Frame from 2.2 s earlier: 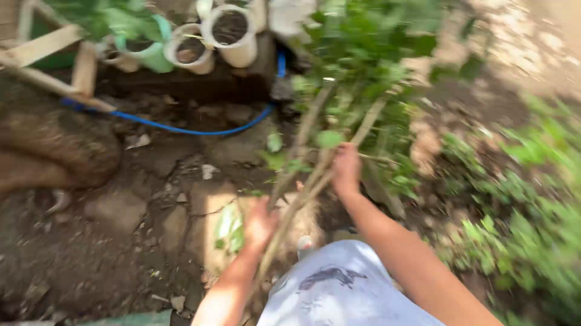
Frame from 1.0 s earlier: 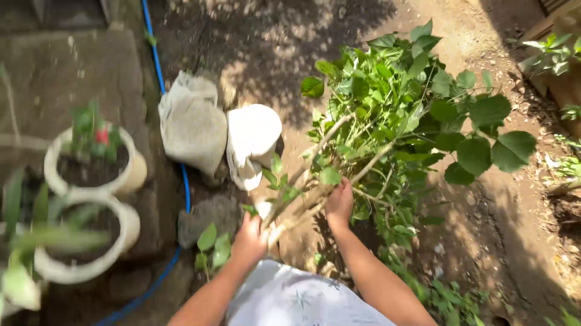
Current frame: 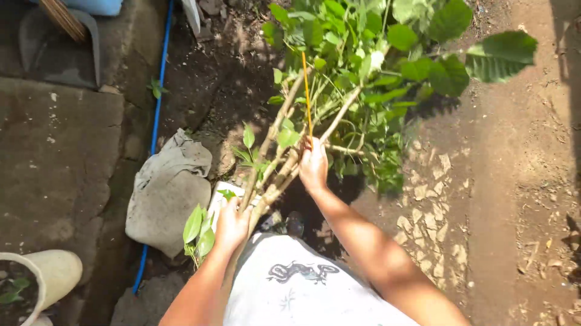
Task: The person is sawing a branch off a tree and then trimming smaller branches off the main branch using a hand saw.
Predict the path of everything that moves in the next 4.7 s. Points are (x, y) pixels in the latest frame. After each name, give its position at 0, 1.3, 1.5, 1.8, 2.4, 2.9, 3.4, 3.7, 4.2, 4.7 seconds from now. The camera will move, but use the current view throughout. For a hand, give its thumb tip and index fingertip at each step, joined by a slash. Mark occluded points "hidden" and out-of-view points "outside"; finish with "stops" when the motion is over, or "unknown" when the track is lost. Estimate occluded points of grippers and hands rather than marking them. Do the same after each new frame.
orange hacksaw blade: (307, 95) (300, 10) (303, 31) (313, 33) outside outside outside (329, 6) (320, 28) (305, 22)
thick forked leafy branch: (295, 156) (256, 75) (256, 75) (256, 62) (256, 21) (277, 15) (296, 20) (301, 32) (301, 38) (297, 34)
slender branch with broad leaves: (352, 97) (275, 22) (275, 22) (280, 6) outside outside outside outside outside outside
short crooked branch with small leaves: (275, 127) (237, 59) stops
long bushy branch: (322, 145) (263, 42) stops
left hand: (250, 213)/(244, 207) (269, 37)/(262, 37) (262, 47)/(256, 46) (268, 40)/(263, 46) outside outside outside outside outside outside
right hand: (309, 150)/(308, 139) (307, 28)/(305, 31) (311, 41)/(310, 43) (318, 46)/(316, 48) outside (288, 0)/(293, 3) (311, 4)/(315, 9) (336, 23)/(333, 26) (336, 35)/(334, 37) (311, 26)/(312, 31)

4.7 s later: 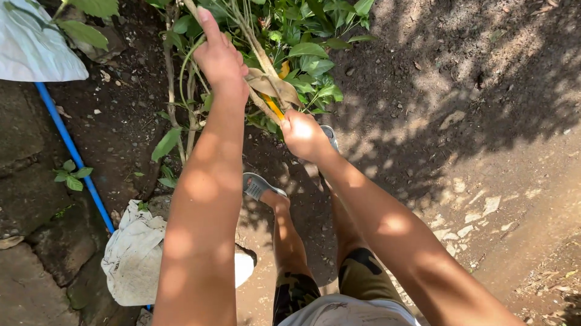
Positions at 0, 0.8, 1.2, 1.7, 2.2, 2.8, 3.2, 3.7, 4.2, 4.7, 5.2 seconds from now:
orange hacksaw blade: (271, 105) (275, 147) (282, 148) (277, 134) (272, 124) (274, 134) (266, 98) (274, 121) (274, 96) (267, 139) (394, 123)
thick forked leafy branch: (270, 71) (278, 118) (278, 107) (275, 90) (268, 97) (271, 105) (261, 74) (268, 81) (266, 57) (306, 97) (306, 97)
slender branch with broad leaves: (192, 9) (234, 37) (214, 30) (206, 13) (223, 22) (204, 16) outside outside outside outside (237, 19)
left hand: (200, 11)/(219, 52) (246, 72)/(257, 91) (227, 56)/(244, 80) (217, 38)/(236, 66) (241, 50)/(250, 61) (220, 57)/(239, 73) (217, 41)/(240, 60) (216, 36)/(239, 56) (220, 37)/(243, 57) (217, 38)/(234, 58) (258, 183)/(261, 189)
right hand: (283, 122)/(287, 128) (281, 160)/(280, 169) (292, 177)/(290, 182) (285, 160)/(283, 165) (278, 138)/(277, 147) (283, 175)/(285, 180) (280, 136)/(281, 141) (281, 147)/(281, 154) (279, 133)/(278, 140) (286, 184)/(287, 170) (335, 156)/(336, 157)

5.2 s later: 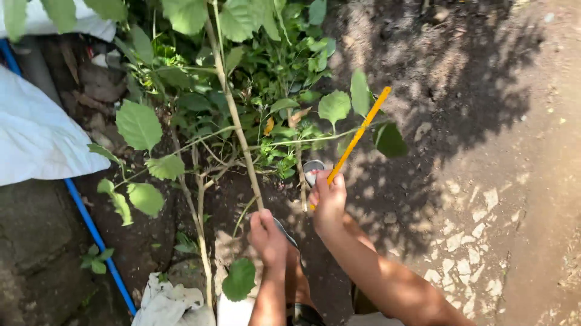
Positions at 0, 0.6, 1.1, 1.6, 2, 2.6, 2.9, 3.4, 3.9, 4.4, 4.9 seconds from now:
orange hacksaw blade: (358, 136) (451, 312) (465, 303) (464, 285) (369, 231) outside outside outside outside outside outside
slender branch with broad leaves: (225, 91) (343, 121) (369, 180) (399, 201) (359, 125) (99, 303) outside outside outside outside outside
left hand: (264, 209)/(268, 214) (319, 269)/(315, 269) (298, 300)/(291, 291) (293, 313)/(276, 313) outside outside outside outside outside outside outside
right hand: (321, 172)/(322, 173) (416, 299)/(410, 301) (432, 312)/(429, 311) (384, 281)/(383, 285) (332, 263)/(332, 266) outside outside outside outside outside outside

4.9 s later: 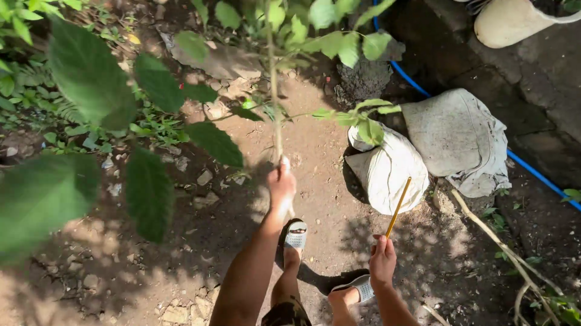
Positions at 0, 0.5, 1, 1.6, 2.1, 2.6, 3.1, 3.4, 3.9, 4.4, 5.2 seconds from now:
orange hacksaw blade: (399, 207) (367, 205) (348, 191) outside outside outside outside (500, 219) (417, 138) (318, 170) (399, 251)
thick forked leafy branch: (436, 315) (436, 315) (436, 315) (436, 315) (436, 315) outside (492, 276) (418, 214) (314, 158) (255, 147) (273, 152)
slender branch with broad leaves: (272, 68) (232, 108) (246, 124) (272, 166) stops
dry brown leaf: hidden hidden hidden hidden outside outside outside (403, 217) (375, 158) (320, 203) (309, 188)
left hand: (284, 162)/(292, 174) (262, 177)/(265, 195) (301, 202)/(290, 200) (416, 291)/(411, 282) outside outside (471, 310)/(463, 303) (397, 261)/(388, 260) (299, 234)/(293, 238) (271, 196)/(268, 204) (354, 252)/(351, 244)
right hand: (384, 237)/(373, 238) (361, 232)/(354, 236) (350, 218)/(344, 220) (427, 324)/(425, 320) outside outside outside/(469, 321) (458, 233)/(466, 235) (373, 155)/(378, 157) (316, 199)/(318, 198) (390, 271)/(385, 266)

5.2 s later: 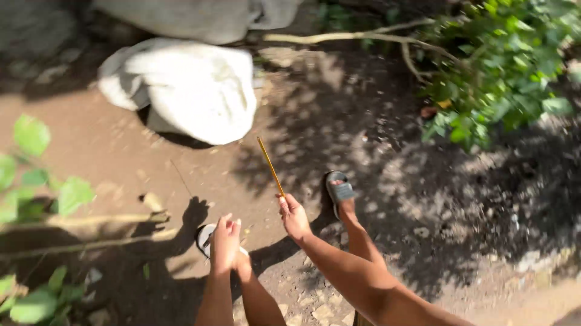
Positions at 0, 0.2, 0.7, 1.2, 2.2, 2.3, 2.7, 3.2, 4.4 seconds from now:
orange hacksaw blade: (271, 168) (354, 153) (445, 120) (421, 91) (449, 60) (408, 75) (232, 175) (187, 202) (194, 143)
short crooked branch with small leaves: (409, 25) (409, 25) (409, 25) (409, 25) (326, 35) (275, 41) (94, 205) (26, 211) (26, 211)
left hand: (237, 220)/(230, 213) (312, 191)/(305, 183) (411, 90)/(407, 79) (391, 40)/(390, 17) (345, 133)/(347, 147) (328, 159)/(324, 166) (197, 269)/(206, 267) (90, 291)/(71, 308) (106, 163)/(97, 156)
right hand: (281, 198)/(275, 196) (355, 186)/(351, 183) (443, 148)/(437, 148) (418, 111)/(414, 111) (445, 106)/(437, 105) (413, 115)/(406, 120) (279, 191)/(273, 194) (233, 219)/(230, 220) (216, 169)/(213, 170)

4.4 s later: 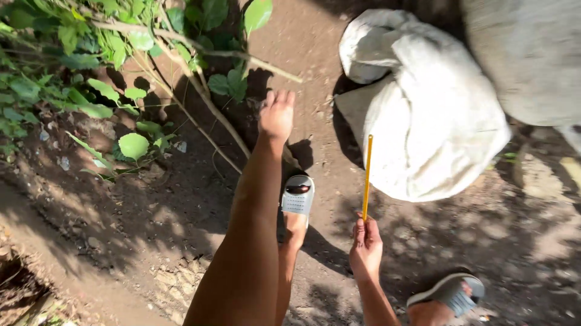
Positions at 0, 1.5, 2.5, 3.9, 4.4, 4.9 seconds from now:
orange hacksaw blade: (368, 178) (398, 184) outside outside outside outside
long bushy branch: (572, 169) (572, 169) outside outside outside outside
left hand: (288, 106)/(289, 94) (358, 229)/(366, 213) outside outside outside outside
right hand: (358, 223)/(353, 217) (395, 228)/(393, 224) outside outside outside outside

